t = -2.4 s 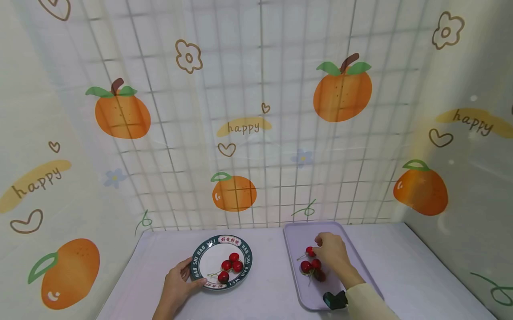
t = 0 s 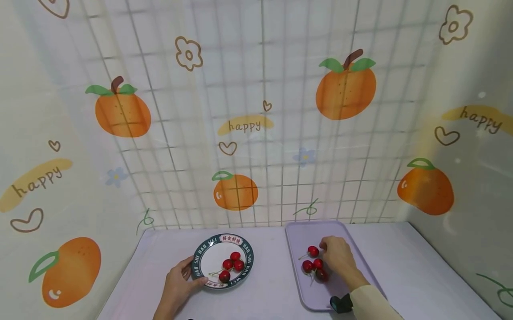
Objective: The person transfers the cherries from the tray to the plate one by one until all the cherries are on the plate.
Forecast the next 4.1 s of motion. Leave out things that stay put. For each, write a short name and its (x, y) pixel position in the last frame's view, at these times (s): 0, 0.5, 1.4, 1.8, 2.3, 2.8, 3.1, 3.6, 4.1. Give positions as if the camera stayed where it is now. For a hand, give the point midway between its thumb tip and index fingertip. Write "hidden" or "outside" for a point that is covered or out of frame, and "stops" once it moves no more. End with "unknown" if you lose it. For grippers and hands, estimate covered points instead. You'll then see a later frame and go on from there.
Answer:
red cherry: hidden (320, 245) (287, 234) (270, 232) (250, 242) (244, 250) stops
right hand: (337, 247) (333, 240) (306, 224) (290, 225) (270, 233) (262, 242) (260, 244) (264, 241) (293, 232)

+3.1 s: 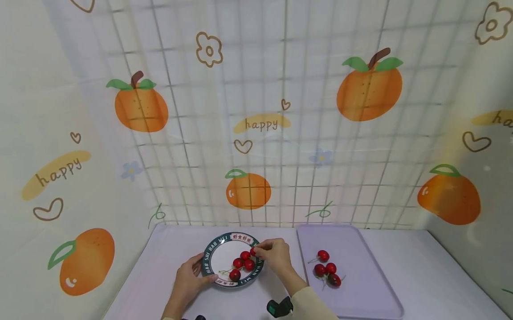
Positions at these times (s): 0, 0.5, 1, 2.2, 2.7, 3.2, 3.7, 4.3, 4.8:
red cherry: (323, 256) (323, 256) hidden (322, 255) (320, 255) (322, 251) (321, 237) (312, 229) (286, 231)
right hand: (272, 245) (276, 242) (307, 235) (339, 251) (337, 250) (339, 248) (338, 234) (329, 226) (303, 227)

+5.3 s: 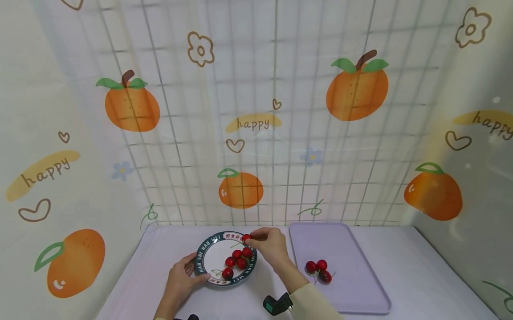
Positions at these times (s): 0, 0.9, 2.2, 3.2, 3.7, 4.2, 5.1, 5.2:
red cherry: (247, 238) (220, 255) (216, 263) stops
right hand: (265, 234) (237, 248) (240, 253) (293, 238) (326, 244) (339, 256) stops

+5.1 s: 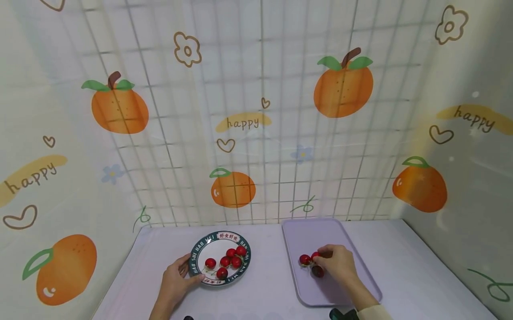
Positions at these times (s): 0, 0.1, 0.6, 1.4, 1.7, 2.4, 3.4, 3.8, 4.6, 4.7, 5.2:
red cherry: (316, 257) (316, 255) (317, 243) (308, 228) (301, 226) (271, 225) (231, 239) (222, 247) (218, 254) (217, 256) (216, 258)
right hand: (330, 251) (331, 249) (331, 238) (323, 223) (316, 220) (288, 219) (248, 232) (238, 240) (233, 247) stops

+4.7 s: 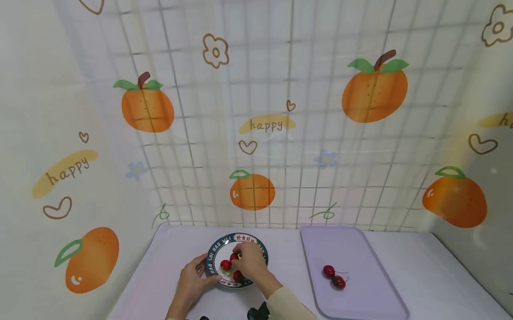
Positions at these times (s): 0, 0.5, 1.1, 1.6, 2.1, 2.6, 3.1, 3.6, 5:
right hand: (250, 252) (249, 254) (265, 245) (302, 240) (335, 244) (354, 257) (360, 271) (359, 276) (360, 258)

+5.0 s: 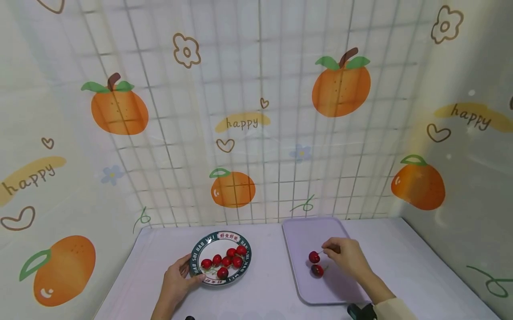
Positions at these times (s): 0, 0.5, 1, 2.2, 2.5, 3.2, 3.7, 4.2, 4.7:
dark red cherry: (314, 257) (316, 244) (304, 235) (247, 234) (234, 236) (218, 243) (220, 248) (221, 250) (222, 251)
right hand: (337, 245) (331, 233) (319, 224) (266, 223) (252, 224) (236, 230) (236, 234) (238, 236) (240, 238)

